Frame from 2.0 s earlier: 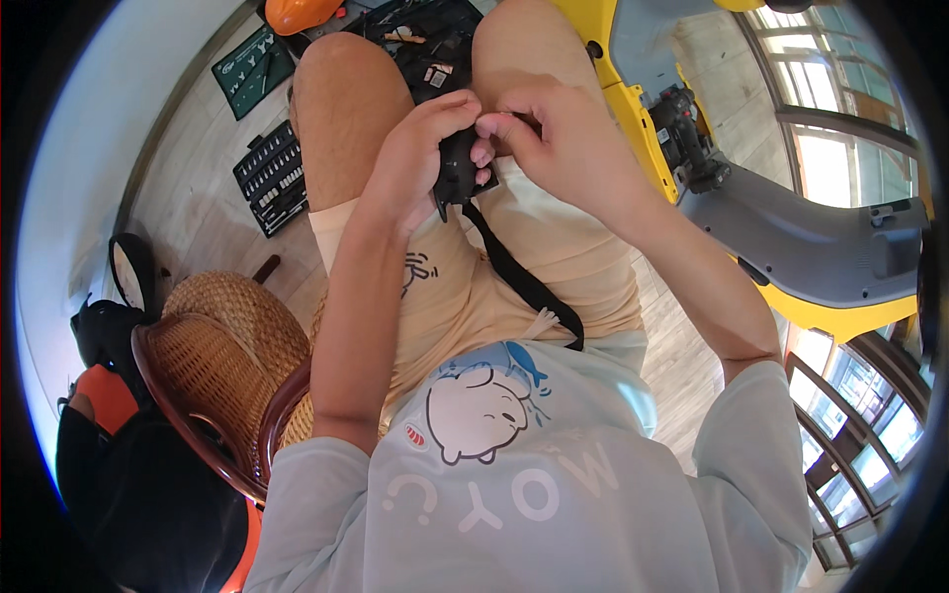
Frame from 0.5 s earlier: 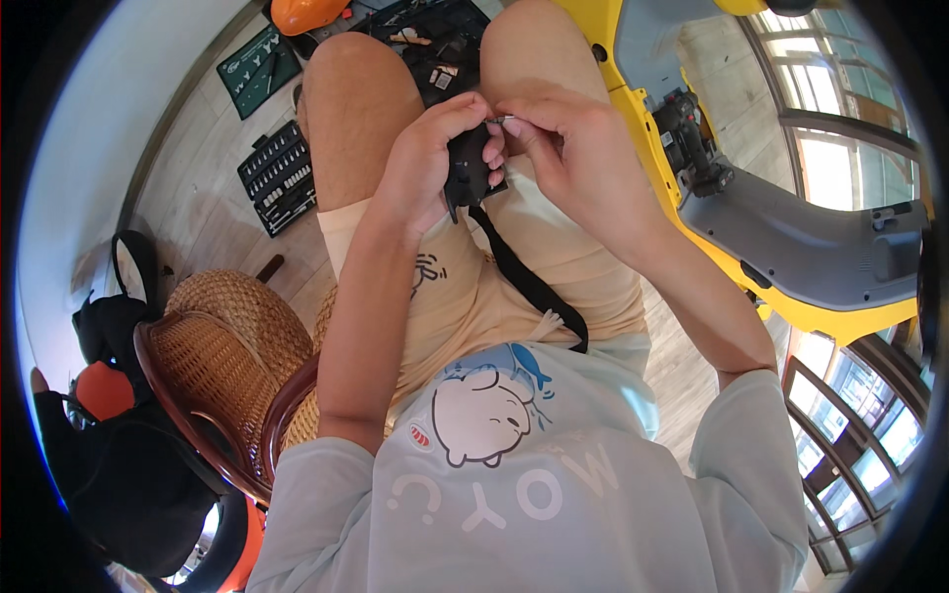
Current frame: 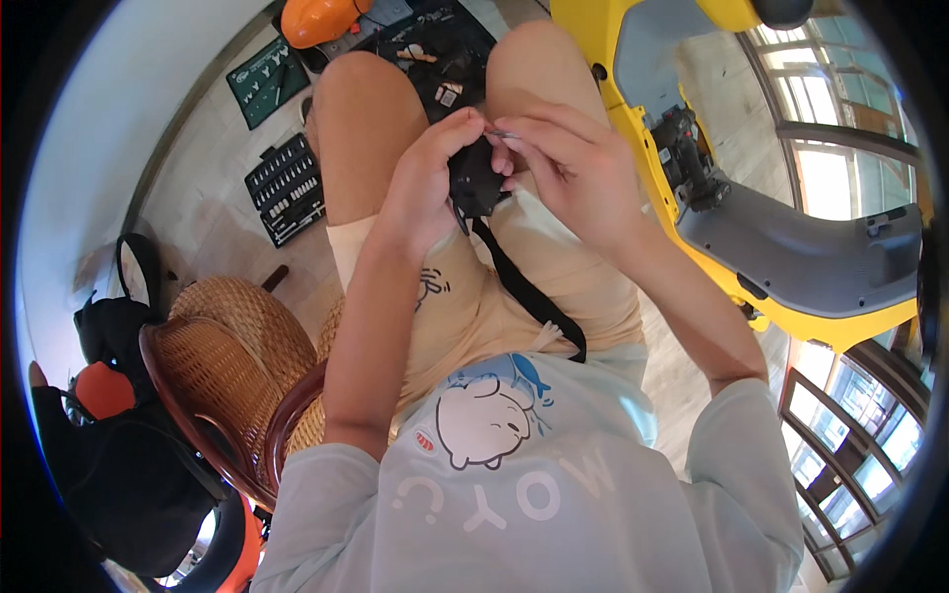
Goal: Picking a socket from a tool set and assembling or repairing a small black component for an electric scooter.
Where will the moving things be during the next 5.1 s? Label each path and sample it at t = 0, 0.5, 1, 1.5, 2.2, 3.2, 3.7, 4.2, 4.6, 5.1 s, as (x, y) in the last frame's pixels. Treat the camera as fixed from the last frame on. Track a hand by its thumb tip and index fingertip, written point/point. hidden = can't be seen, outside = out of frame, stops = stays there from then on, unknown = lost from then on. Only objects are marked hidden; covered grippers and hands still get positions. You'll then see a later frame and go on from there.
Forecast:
small black box component: (473, 178) (456, 161) (481, 217) (470, 192) (472, 187) (475, 199) stops
small socket bit driver: (507, 135) (534, 128) (522, 150) (522, 161) (521, 160) (525, 168) (524, 169) (522, 170) (507, 169) (524, 167)
left hand: (474, 117)/(490, 135) (421, 99)/(445, 113) (466, 155)/(477, 150) (488, 207)/(502, 154) (494, 203)/(504, 156) (456, 122)/(506, 159) (464, 129)/(502, 160) (477, 138)/(503, 163) stops
right hand: (527, 140)/(509, 129) (517, 122)/(505, 122) (526, 156)/(516, 144) (522, 168)/(516, 160) (526, 163)/(524, 158) (531, 176)/(530, 165) (526, 173)/(523, 160) (538, 174)/(534, 158) (535, 188)/(522, 173) (517, 173)/(515, 143)

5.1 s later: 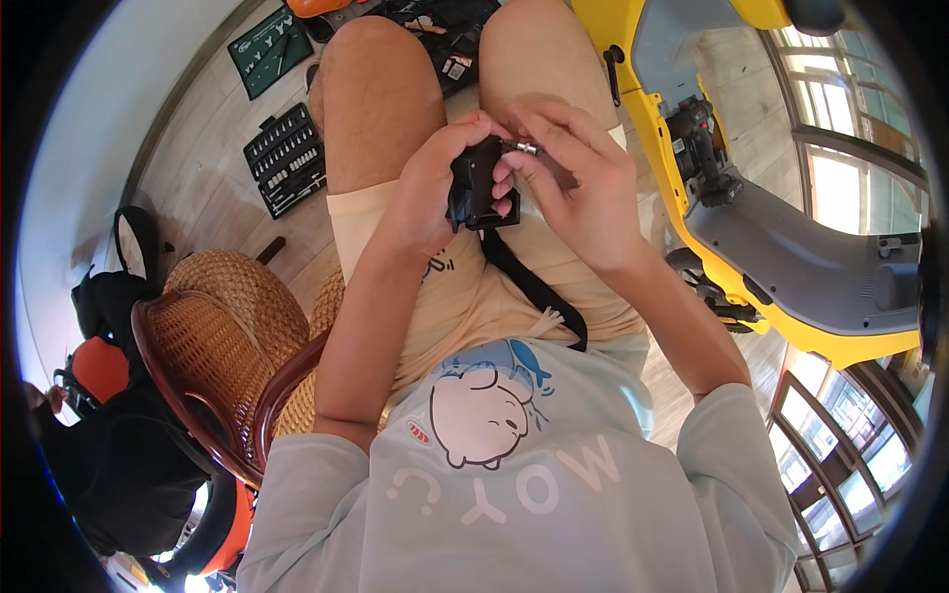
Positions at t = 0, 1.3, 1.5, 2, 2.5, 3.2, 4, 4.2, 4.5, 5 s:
small socket bit driver: (528, 148) (529, 175) (544, 145) (532, 140) (532, 137) (533, 139) (540, 143) (536, 144) (528, 138) (514, 141)
right hand: (520, 155)/(519, 122) (547, 190)/(542, 164) (541, 163)/(545, 144) (534, 144)/(540, 138) (537, 137)/(549, 140) (532, 142)/(541, 144) (535, 150)/(546, 141) (535, 156)/(534, 141) (531, 150)/(518, 122) (541, 149)/(503, 128)

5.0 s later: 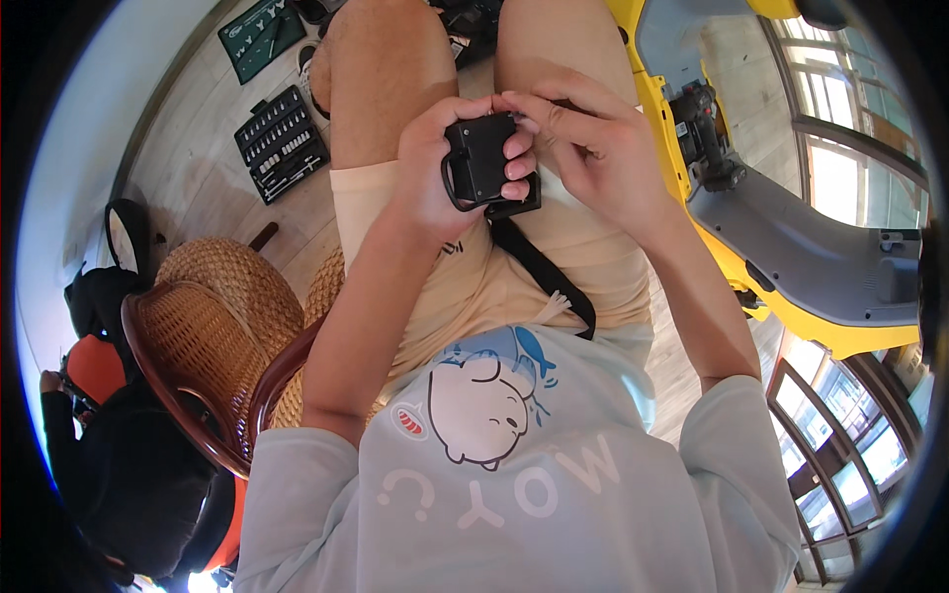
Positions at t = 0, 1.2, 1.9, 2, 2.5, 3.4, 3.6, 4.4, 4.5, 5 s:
small black box component: (483, 160) (487, 160) (490, 165) (482, 148) (389, 19) outside outside outside outside outside
small socket bit driver: (523, 117) (549, 112) (560, 102) (562, 100) hidden hidden hidden hidden hidden hidden
left hand: (476, 101)/(517, 111) (480, 101)/(512, 112) (482, 102)/(515, 111) (465, 93)/(502, 98) outside outside outside outside outside outside
right hand: (551, 126)/(513, 102) (538, 112)/(538, 103) (549, 139)/(521, 119) (556, 117)/(533, 94) (401, 16)/(401, 34) outside outside outside outside outside

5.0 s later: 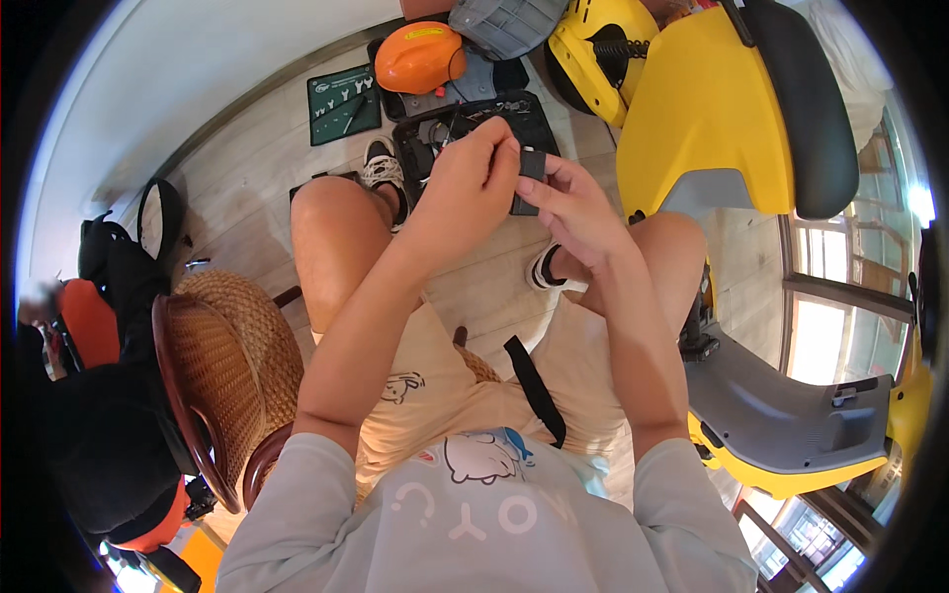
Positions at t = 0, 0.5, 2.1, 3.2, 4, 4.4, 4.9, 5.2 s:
small black box component: (531, 168) (542, 144) (580, 161) (562, 180) (569, 315) (561, 276) (536, 283) (522, 282)
small socket bit driver: hidden hidden hidden hidden (653, 364) (639, 297) (580, 276) (564, 287)
left hand: (509, 138)/(504, 153) (508, 137)/(519, 140) (551, 174)/(542, 179) (545, 195)/(524, 130) (575, 315)/(590, 290) (568, 287)/(584, 256) (537, 281)/(560, 245) (532, 289)/(538, 264)
right hand: (517, 181)/(504, 149) (520, 176)/(548, 115) (559, 184)/(583, 134) (566, 195)/(547, 146) (663, 358)/(646, 335) (629, 303)/(633, 287) (590, 274)/(584, 248) (572, 282)/(572, 268)

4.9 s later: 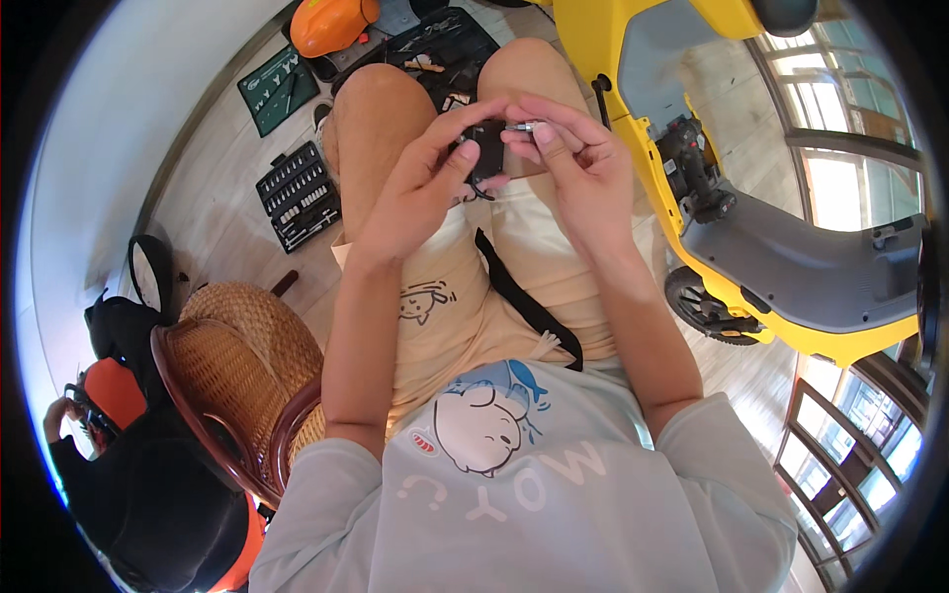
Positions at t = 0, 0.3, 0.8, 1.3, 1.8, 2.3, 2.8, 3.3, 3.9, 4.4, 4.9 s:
small black box component: (483, 153) (470, 158) (467, 163) (467, 162) (467, 163) (462, 163) stops
small socket bit driver: (529, 127) (517, 146) (510, 142) (512, 144) (512, 146) (514, 148) (520, 152) (508, 148) (515, 138) stops
left hand: (482, 149)/(498, 106) (484, 162)/(480, 133) (487, 158)/(488, 135) stops
right hand: (538, 120)/(523, 98) (522, 136)/(519, 125) (517, 139)/(510, 128) (519, 141)/(513, 136) (518, 142)/(515, 141) (512, 156)/(511, 149) (515, 158)/(517, 138) (512, 150)/(509, 150) (514, 144)/(509, 131) (512, 141)/(507, 138) (519, 137)/(516, 128)

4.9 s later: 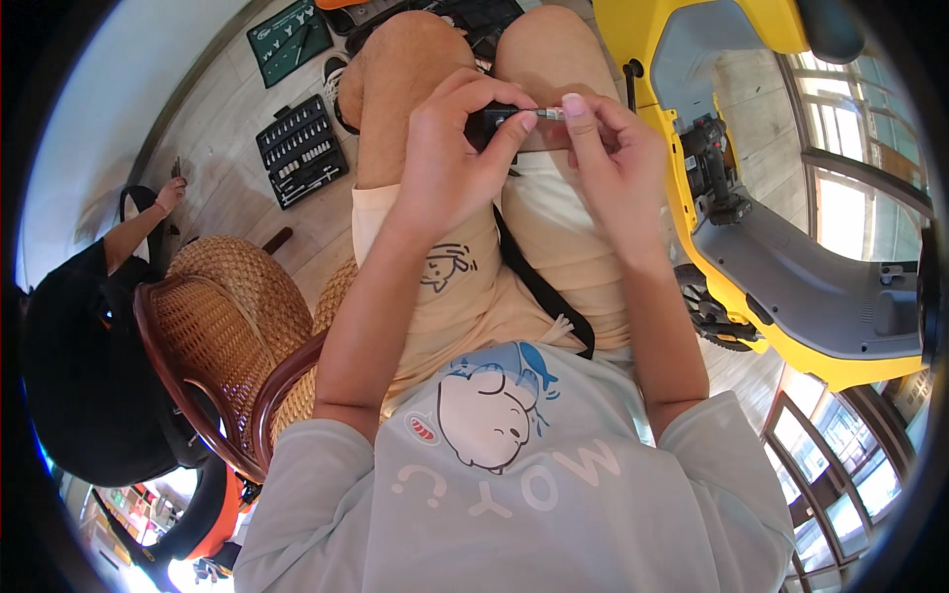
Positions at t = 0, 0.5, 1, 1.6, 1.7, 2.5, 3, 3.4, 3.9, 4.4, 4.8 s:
small black box component: (488, 125) (488, 124) (490, 125) (516, 117) (520, 119) (494, 126) (488, 129) (486, 120) (489, 124) (489, 125) (477, 127)
small socket bit driver: (553, 113) (554, 111) (553, 114) (575, 106) (578, 114) (556, 117) (544, 120) (551, 117) (553, 119) (549, 120) (561, 112)
left hand: (528, 120)/(527, 103) (527, 118)/(527, 102) (526, 122)/(522, 106) (537, 122)/(529, 107) (543, 123)/(533, 108) (521, 122)/(515, 104) (518, 125)/(517, 109) (525, 121)/(517, 106) (524, 122)/(514, 106) (519, 124)/(512, 109) (510, 121)/(506, 105)
right hand: (559, 109)/(556, 99) (553, 111)/(550, 103) (547, 117)/(548, 110) (569, 114)/(559, 98) (577, 113)/(560, 101) (549, 126)/(550, 102) (547, 118)/(543, 127) (542, 125)/(540, 106) (551, 128)/(549, 108) (549, 133)/(548, 103) (550, 120)/(559, 81)

